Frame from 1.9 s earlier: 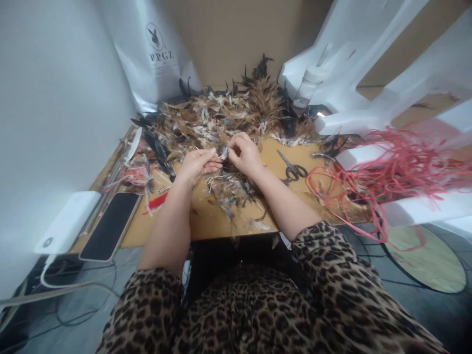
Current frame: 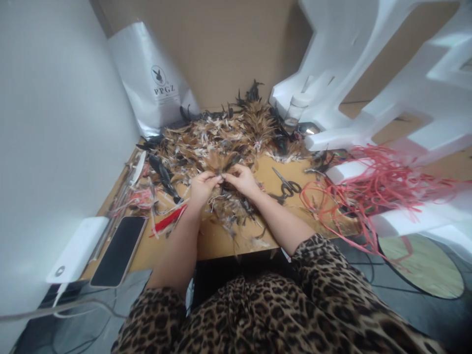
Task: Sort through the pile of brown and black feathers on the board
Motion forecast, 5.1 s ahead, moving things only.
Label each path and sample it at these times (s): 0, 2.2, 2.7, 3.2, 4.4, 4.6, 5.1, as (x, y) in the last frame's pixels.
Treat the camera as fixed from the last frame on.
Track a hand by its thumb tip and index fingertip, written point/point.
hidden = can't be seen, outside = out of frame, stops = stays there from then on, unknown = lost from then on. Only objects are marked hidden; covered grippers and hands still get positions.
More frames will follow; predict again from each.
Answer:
bunch of brown feathers: (220, 163) hidden (300, 149) (295, 152) stops
left hand: (222, 177)/(220, 178) (219, 174)/(218, 172) (211, 172)/(212, 169) (205, 169)/(207, 168) (207, 170)/(209, 169) (208, 170)/(210, 170) (211, 172)/(213, 173)

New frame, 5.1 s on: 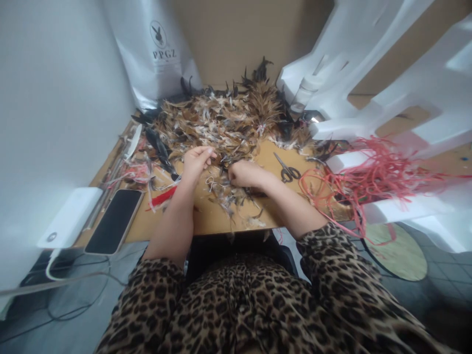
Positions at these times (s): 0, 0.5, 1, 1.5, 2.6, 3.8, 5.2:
small bunch of brown, grey-based feathers: (218, 148) (224, 149) (221, 151) (222, 150) (222, 154) (227, 154) (227, 154)
left hand: (212, 149)/(214, 151) (220, 156)/(223, 157) (223, 159)/(223, 163) (225, 160)/(223, 163) (218, 161)/(219, 160) (225, 161)/(226, 165) (230, 164)/(230, 167)
right hand: (235, 181)/(233, 182) (225, 151)/(228, 152) (222, 156)/(222, 154) (224, 154)/(223, 156) (224, 163)/(226, 166) (227, 159)/(228, 159) (226, 156)/(230, 159)

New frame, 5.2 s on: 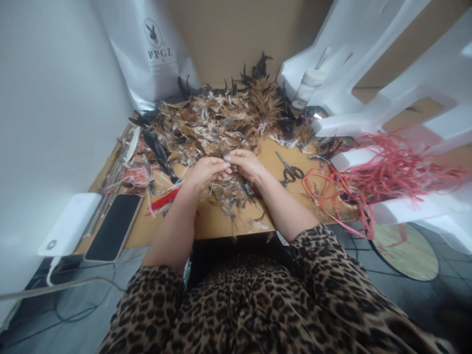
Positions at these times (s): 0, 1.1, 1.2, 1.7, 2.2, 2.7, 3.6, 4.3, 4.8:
small bunch of brown, grey-based feathers: (227, 155) (216, 148) (216, 148) (218, 149) (226, 154) (210, 144) (219, 149) (228, 154) (170, 136)
long black feather: hidden hidden hidden hidden hidden hidden (233, 153) (236, 147) (176, 130)
left hand: (230, 165)/(230, 168) (215, 153)/(215, 154) (216, 154)/(215, 154) (220, 157)/(219, 157) (228, 163)/(228, 163) (213, 152)/(212, 154) (221, 159)/(220, 159) (230, 161)/(227, 163) (174, 142)/(173, 145)
right hand: (226, 158)/(230, 160) (230, 176)/(228, 175) (230, 178)/(227, 177) (231, 154)/(236, 157) (227, 154)/(231, 157) (228, 159)/(228, 160) (240, 142)/(244, 145) (245, 139)/(246, 139) (233, 152)/(234, 152)

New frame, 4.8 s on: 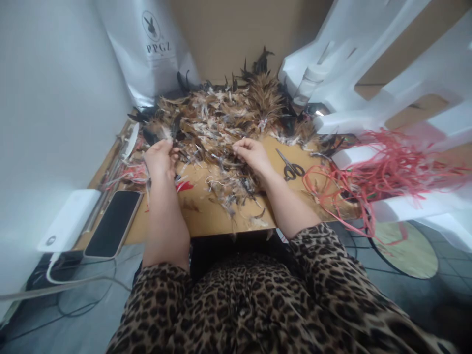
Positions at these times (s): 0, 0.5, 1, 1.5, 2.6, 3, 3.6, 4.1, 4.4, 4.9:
small bunch of brown, grey-based feathers: (169, 133) (175, 129) (207, 145) (210, 145) (223, 149) (223, 150) (223, 152) (223, 152) (210, 143) (221, 149)
long black feather: (176, 126) (138, 152) stops
left hand: (173, 138)/(172, 141) (186, 135)/(188, 139) (207, 153)/(206, 153) (210, 154)/(209, 154) (223, 158)/(223, 158) (223, 158)/(223, 159) (225, 160)/(224, 161) (223, 162)/(220, 164) (215, 152)/(213, 152) (223, 158)/(225, 157)
right hand: (233, 148)/(234, 148) (223, 169)/(225, 166) (233, 155)/(229, 155) (230, 159)/(227, 160) (226, 150)/(230, 157) (228, 149)/(233, 155) (229, 148)/(231, 151) (227, 157)/(228, 155) (229, 152)/(233, 153) (228, 152)/(231, 154)

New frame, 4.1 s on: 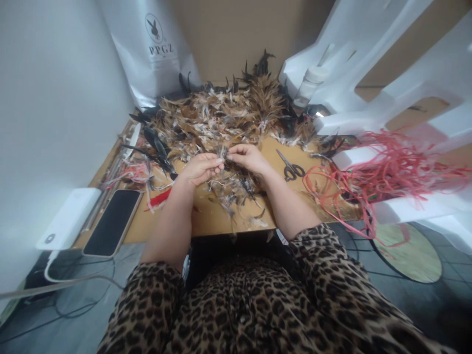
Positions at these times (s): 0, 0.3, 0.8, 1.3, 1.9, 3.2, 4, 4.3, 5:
small bunch of brown, grey-based feathers: (223, 151) (210, 143) (221, 149) (219, 148) (224, 150) (213, 143) (218, 150) (218, 149) (221, 148)
left hand: (223, 162)/(220, 164) (215, 152)/(213, 152) (223, 158)/(225, 157) (221, 158)/(221, 157) (225, 159)/(225, 159) (216, 151)/(215, 153) (218, 155)/(217, 157) (218, 152)/(216, 153) (221, 151)/(220, 153)

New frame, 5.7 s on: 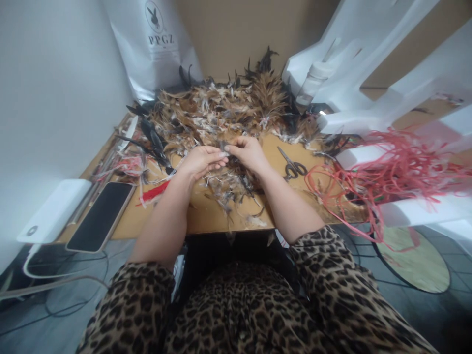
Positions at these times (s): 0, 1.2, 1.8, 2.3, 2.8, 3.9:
small bunch of brown, grey-based feathers: (223, 145) (217, 139) (222, 140) (211, 130) (228, 143) (224, 142)
left hand: (227, 156)/(226, 156) (218, 148)/(216, 147) (225, 152)/(228, 149) (217, 146)/(214, 144) (229, 155)/(227, 157) (226, 152)/(224, 154)
right hand: (226, 147)/(229, 152) (238, 131)/(244, 135) (231, 137)/(236, 139) (247, 129)/(253, 132) (227, 146)/(231, 148) (227, 142)/(231, 149)

